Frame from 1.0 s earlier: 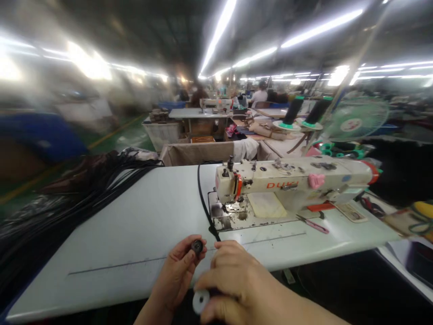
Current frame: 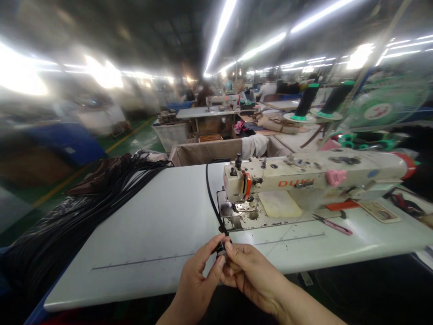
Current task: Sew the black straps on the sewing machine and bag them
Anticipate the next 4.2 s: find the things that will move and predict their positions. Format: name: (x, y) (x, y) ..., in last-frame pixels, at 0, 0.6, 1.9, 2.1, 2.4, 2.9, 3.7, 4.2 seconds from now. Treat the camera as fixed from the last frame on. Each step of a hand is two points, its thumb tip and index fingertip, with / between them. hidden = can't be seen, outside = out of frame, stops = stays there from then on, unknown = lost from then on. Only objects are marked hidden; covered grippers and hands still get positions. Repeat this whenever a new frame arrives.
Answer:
dark metal bobbin case: (222, 246) (220, 249) (215, 241) (226, 246) (237, 253) (232, 245) (261, 281) (262, 281)
silver bobbin with black thread: (222, 252) (219, 247) (214, 240) (226, 245) (236, 253) (230, 245) (260, 281) (262, 283)
left hand: (223, 258)/(221, 237) (219, 247)/(221, 235) (214, 241)/(216, 232) (226, 245)/(228, 236) (236, 252)/(239, 241) (232, 244)/(234, 237) (263, 276)/(262, 269) (263, 288)/(267, 272)

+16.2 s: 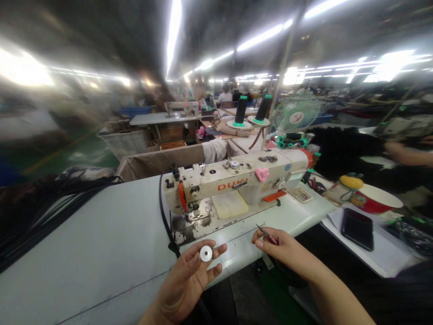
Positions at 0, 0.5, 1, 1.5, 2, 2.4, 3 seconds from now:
silver bobbin with black thread: (206, 254) (196, 253) (192, 244) (188, 243) (182, 247) (180, 251) (185, 258)
pink thread snips: (267, 235) (269, 229) (233, 251) (224, 249) (233, 265) (261, 284) (225, 299)
left hand: (202, 253)/(210, 242) (191, 254)/(200, 244) (188, 243)/(195, 237) (183, 243)/(189, 237) (177, 246)/(184, 239) (177, 249)/(182, 240) (182, 258)/(187, 247)
right hand: (255, 240)/(259, 245) (256, 232)/(267, 245) (232, 248)/(237, 256) (224, 249)/(232, 258) (222, 261)/(232, 270) (263, 273)/(254, 251) (221, 285)/(211, 258)

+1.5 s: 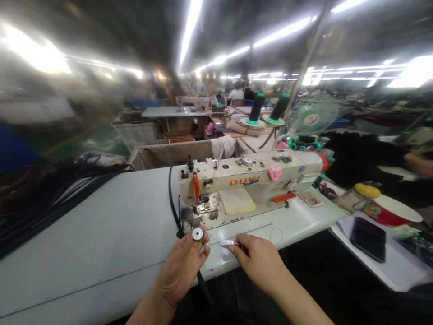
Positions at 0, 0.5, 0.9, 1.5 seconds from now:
silver bobbin with black thread: (198, 234) (191, 237) (189, 240) (194, 248)
pink thread snips: (231, 243) (239, 260) (265, 281) (229, 291)
left hand: (193, 233)/(199, 228) (188, 235)/(193, 229) (187, 238)/(191, 230) (191, 246)/(196, 238)
right hand: (231, 243)/(239, 253) (229, 254)/(238, 264) (267, 271)/(259, 249) (226, 277)/(217, 251)

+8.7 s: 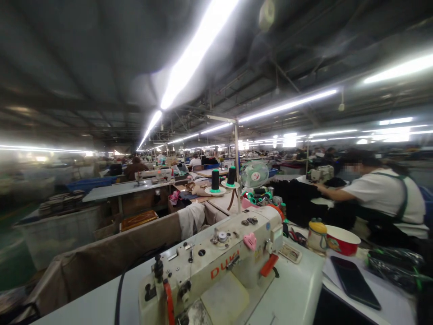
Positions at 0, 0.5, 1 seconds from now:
long black strap: (118, 302) (118, 302) outside

